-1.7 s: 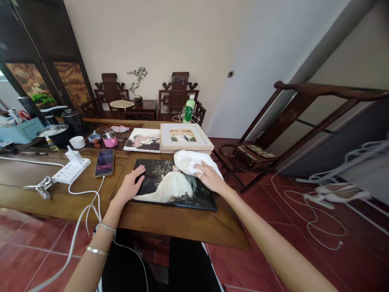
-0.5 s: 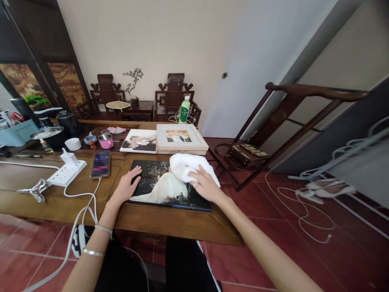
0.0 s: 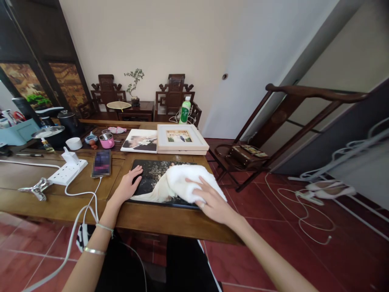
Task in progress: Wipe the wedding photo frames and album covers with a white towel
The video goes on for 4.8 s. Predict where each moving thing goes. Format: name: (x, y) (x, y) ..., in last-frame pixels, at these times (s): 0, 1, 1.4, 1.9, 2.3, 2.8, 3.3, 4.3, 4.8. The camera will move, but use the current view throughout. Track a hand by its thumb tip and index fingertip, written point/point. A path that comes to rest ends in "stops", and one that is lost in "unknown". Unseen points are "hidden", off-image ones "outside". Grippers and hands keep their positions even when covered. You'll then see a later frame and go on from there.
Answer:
white towel: (192, 183) (189, 174) (179, 182) (173, 162) (165, 195) (165, 161) (170, 199) (169, 184) (154, 160)
right hand: (197, 201)/(191, 203) (190, 188)/(182, 187) (176, 201)/(166, 199) (167, 172)/(160, 168) (163, 220)/(150, 218) (156, 167)/(151, 162) (173, 226)/(158, 225) (174, 198)/(164, 193) (148, 163)/(141, 161)

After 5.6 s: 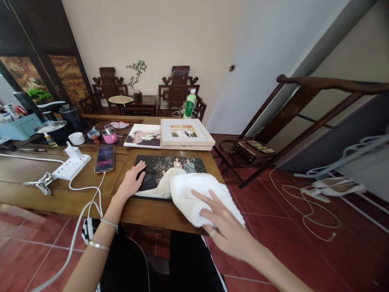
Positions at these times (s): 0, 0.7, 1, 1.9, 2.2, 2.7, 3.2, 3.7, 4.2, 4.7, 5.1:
white towel: (204, 199) (200, 173) (198, 198) (184, 188) (181, 159) (175, 190) (200, 179) (182, 150) (227, 197) (261, 168) (223, 180)
dark wedding photo panel with white back and gold stand: (171, 177) (171, 177) (171, 177) (171, 177) (171, 177) (171, 177) (169, 176) (161, 148) (200, 165) (175, 174) (172, 179)
left hand: (146, 172)/(149, 166) (146, 172)/(147, 162) (145, 172)/(148, 163) (145, 173)/(149, 165) (144, 170)/(147, 162) (141, 167)/(143, 160) (135, 164)/(135, 157) (129, 151)/(137, 138) (149, 175)/(154, 174) (133, 171)/(139, 172) (133, 170)/(138, 172)
right hand: (207, 220)/(200, 224) (198, 189)/(193, 191) (204, 221)/(198, 225) (187, 209)/(178, 208) (171, 167)/(166, 163) (183, 211)/(175, 214) (185, 199)/(185, 196) (180, 173)/(174, 168) (231, 163)/(243, 157) (254, 192)/(250, 202) (231, 198)/(213, 197)

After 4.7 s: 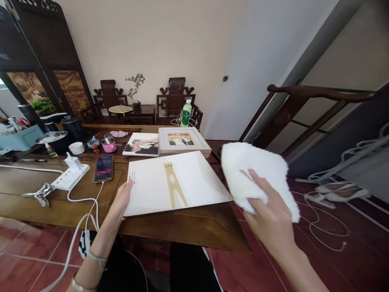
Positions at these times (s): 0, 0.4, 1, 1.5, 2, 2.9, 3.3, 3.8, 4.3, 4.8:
white towel: (255, 177) (220, 188) (213, 193) (203, 191) (194, 180) (194, 181) (199, 195) (195, 180) (190, 177) (180, 199)
left hand: (132, 180)/(137, 182) (132, 180)/(137, 181) (143, 183)/(133, 182) (144, 183)/(144, 174) stops
right hand: (250, 201)/(247, 211) (229, 207)/(211, 206) (217, 212)/(199, 207) (211, 212)/(190, 208) (200, 198)/(183, 197) (201, 200)/(184, 199) (212, 214)/(191, 213) (199, 198)/(183, 195) (193, 193)/(177, 186) (182, 222)/(164, 217)

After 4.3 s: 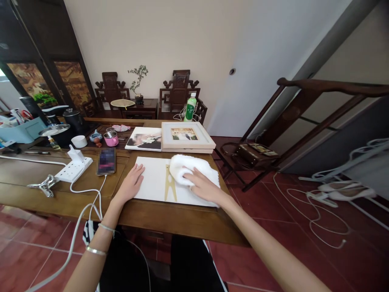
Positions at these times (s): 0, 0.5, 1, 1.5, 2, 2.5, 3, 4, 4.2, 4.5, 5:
white towel: (193, 171) (183, 192) (175, 163) (172, 197) (165, 165) (168, 189) (154, 174) (151, 157) (171, 159) (196, 167) (197, 179)
left hand: (143, 176)/(146, 168) (143, 176)/(146, 168) (143, 176)/(145, 168) (143, 176)/(146, 168) (142, 175)/(145, 167) (141, 176)/(145, 167) (135, 167)/(139, 161) (141, 176)/(146, 170) (142, 176)/(145, 169) unknown
right hand: (195, 187)/(180, 180) (184, 215)/(166, 210) (174, 178)/(161, 171) (171, 223)/(157, 217) (157, 182)/(149, 174) (167, 214)/(153, 207) (149, 193)/(141, 188) (140, 167)/(139, 162) (166, 165)/(159, 166) (192, 179)/(182, 176) (204, 196)/(191, 192)

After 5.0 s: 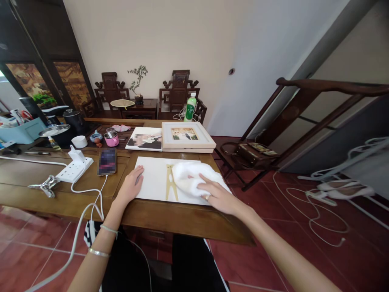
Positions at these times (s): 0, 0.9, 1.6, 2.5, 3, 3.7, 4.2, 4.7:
white towel: (198, 178) (204, 189) (211, 197) (191, 190) (182, 163) (173, 182) (169, 175) (166, 174)
right hand: (205, 195)/(192, 191) (214, 208)/(200, 208) (219, 218)/(203, 217) (192, 212)/(175, 208) (177, 174)/(167, 170) (176, 202)/(162, 199) (167, 195)/(156, 190) (169, 192)/(158, 189)

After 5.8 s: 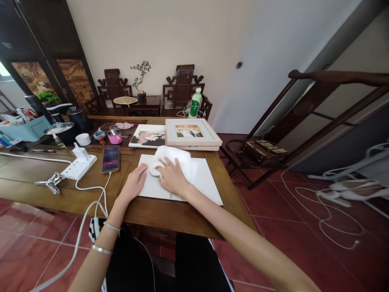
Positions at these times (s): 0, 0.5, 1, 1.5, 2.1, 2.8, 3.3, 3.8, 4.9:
white towel: (171, 162) (166, 185) (159, 156) (190, 158) (204, 176) (207, 185) (206, 165) (213, 192) (213, 198)
right hand: (161, 177)/(155, 170) (169, 208)/(156, 205) (152, 164)/(144, 163) (184, 164)/(177, 165) (211, 200)/(198, 199) (214, 206)/(202, 207) (204, 178)/(196, 176) (219, 214)/(210, 217) (222, 222)/(215, 228)

